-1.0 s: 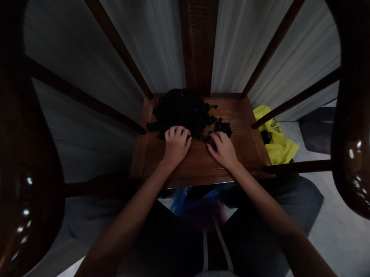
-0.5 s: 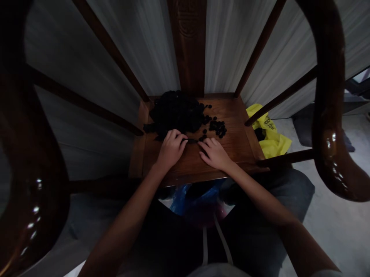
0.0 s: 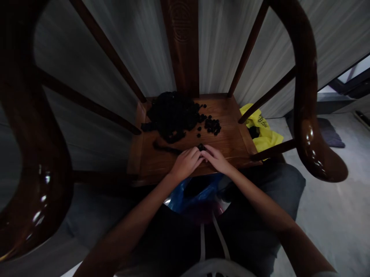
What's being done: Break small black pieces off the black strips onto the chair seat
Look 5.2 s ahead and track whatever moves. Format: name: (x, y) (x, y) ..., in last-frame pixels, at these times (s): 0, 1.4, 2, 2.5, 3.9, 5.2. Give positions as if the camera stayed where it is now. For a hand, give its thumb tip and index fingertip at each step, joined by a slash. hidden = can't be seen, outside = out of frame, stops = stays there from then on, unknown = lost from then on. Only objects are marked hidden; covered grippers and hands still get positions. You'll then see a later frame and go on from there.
left hand: (202, 158)/(200, 157) (201, 149)/(204, 146) (202, 148)/(204, 146) (203, 151)/(204, 149) (202, 149)/(202, 152) (205, 151)/(204, 148)
right hand: (203, 152)/(200, 152) (204, 147)/(205, 147) (204, 149)/(206, 150) (205, 150)/(205, 149) (205, 153)/(210, 157) (209, 153)/(206, 154)

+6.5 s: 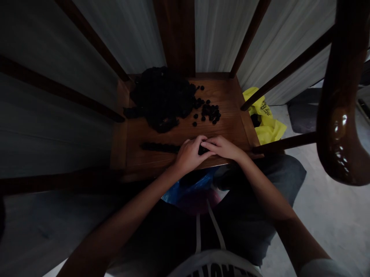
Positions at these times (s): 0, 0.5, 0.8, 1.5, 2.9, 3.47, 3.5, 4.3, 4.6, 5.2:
small black piece: hidden hidden hidden hidden (229, 123) (209, 131) (209, 131) (201, 124) stops
left hand: (213, 153)/(208, 140) (207, 147)/(204, 158) (205, 146)/(204, 156) (202, 147)/(193, 155) (194, 135)/(186, 146) (197, 140)/(204, 136) (198, 140)/(203, 135) (197, 138)/(199, 133) (205, 145)/(204, 135) (204, 138)/(208, 139)
right hand: (202, 145)/(211, 152) (204, 139)/(204, 153) (202, 141)/(206, 150) (201, 140)/(212, 148) (225, 117)/(228, 130) (210, 130)/(207, 130) (209, 132)/(207, 130) (202, 143)/(202, 141) (201, 145)/(203, 144) (204, 145)/(208, 148)

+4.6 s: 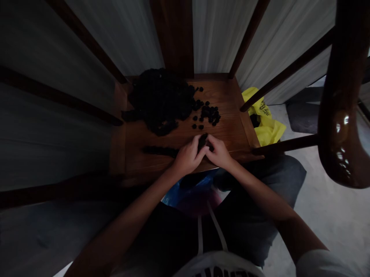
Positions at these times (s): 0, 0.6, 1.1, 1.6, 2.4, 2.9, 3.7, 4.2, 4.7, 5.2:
left hand: (206, 148)/(204, 137) (205, 141)/(208, 141) (203, 142)/(208, 141) (203, 141)/(204, 136) (206, 142)/(203, 147) (208, 148)/(205, 153) (207, 144)/(205, 147) (208, 149)/(198, 156) (195, 138)/(193, 144) (192, 142)/(189, 135)
right hand: (202, 148)/(204, 147) (204, 147)/(209, 150) (207, 149)/(204, 145) (204, 150)/(204, 147) (203, 147)/(203, 145) (206, 151)/(207, 154) (207, 145)/(206, 145) (207, 150)/(207, 147) (210, 133)/(212, 131) (209, 131)/(204, 119)

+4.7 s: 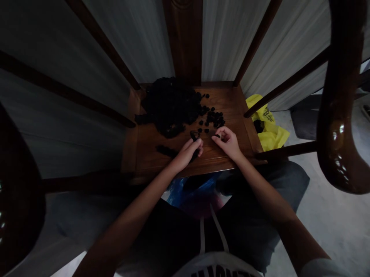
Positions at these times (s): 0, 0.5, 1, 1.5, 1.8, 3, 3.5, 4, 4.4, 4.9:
long black strip: (185, 155) (183, 151) (190, 152) (192, 153) (193, 153) (197, 155) (198, 153) (196, 150) (197, 153) (193, 159)
left hand: (201, 141)/(199, 146) (198, 145)/(195, 138) (203, 145)/(201, 143) (200, 144)/(200, 142) (202, 147)/(202, 145) (204, 149)/(204, 155) (210, 154)/(210, 141) (204, 150)/(203, 156) (206, 152)/(203, 158) (204, 146)/(204, 151)
right hand: (215, 137)/(217, 135) (214, 135)/(210, 124) (201, 152)/(206, 155) (204, 149)/(206, 153) (203, 152)/(207, 154) (210, 152)/(209, 157) (208, 151)/(209, 155) (208, 153)/(208, 158) (212, 155)/(210, 159) (218, 152)/(220, 157)

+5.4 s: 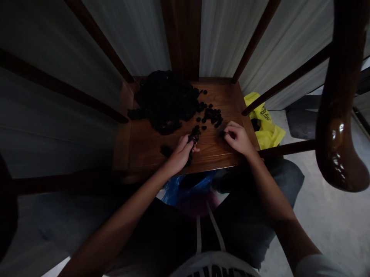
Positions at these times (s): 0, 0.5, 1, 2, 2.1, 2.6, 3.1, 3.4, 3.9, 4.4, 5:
long black strip: (189, 154) (189, 153) (192, 153) (194, 147) (195, 147) (201, 151) (198, 150) (198, 151) (197, 158) stops
small black piece: (231, 135) (219, 137) hidden hidden hidden hidden hidden hidden hidden hidden hidden
left hand: (193, 141)/(196, 144) (194, 137)/(193, 143) (199, 141)/(198, 144) (199, 149)/(200, 139) (199, 149)/(201, 140) (201, 150)/(206, 141) (186, 132)/(192, 137) (205, 151)/(206, 138) (202, 150)/(198, 158) (200, 145)/(201, 149) (203, 151)/(204, 156)
right hand: (225, 134)/(225, 137) (216, 137)/(215, 137) (210, 128)/(206, 124) (202, 149)/(204, 150) (203, 149)/(204, 151) (203, 153)/(201, 149) (207, 147)/(209, 149) (202, 153)/(205, 151) (204, 151)/(206, 154) (209, 149)/(208, 154) (208, 153)/(206, 157)

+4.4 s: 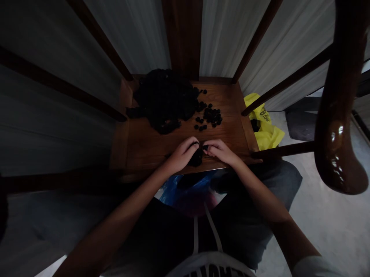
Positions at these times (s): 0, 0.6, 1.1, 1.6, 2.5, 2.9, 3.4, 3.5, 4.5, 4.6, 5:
long black strip: (197, 157) (195, 155) (185, 157) (189, 154) (195, 150) (195, 149) (197, 152) (197, 152) (198, 159) (199, 159) (196, 156)
small black piece: hidden (205, 150) (217, 146) (211, 126) (199, 137) stops
left hand: (199, 145)/(199, 149) (202, 151)/(202, 156) (195, 142)/(191, 151) (194, 145)/(193, 142) (199, 148)/(202, 139) (202, 147)/(203, 140) (200, 149)/(199, 155) (201, 149)/(200, 154) (204, 157)/(200, 162) (204, 156)/(200, 161) (203, 151)/(203, 151)
right hand: (208, 150)/(207, 154) (207, 153)/(204, 157) (210, 142)/(214, 151) (207, 128)/(208, 120) (200, 147)/(203, 146) (201, 147)/(204, 147) (203, 149)/(205, 149) (202, 149)/(205, 149) (204, 157)/(209, 160) (205, 156)/(207, 160) (207, 153)/(206, 156)

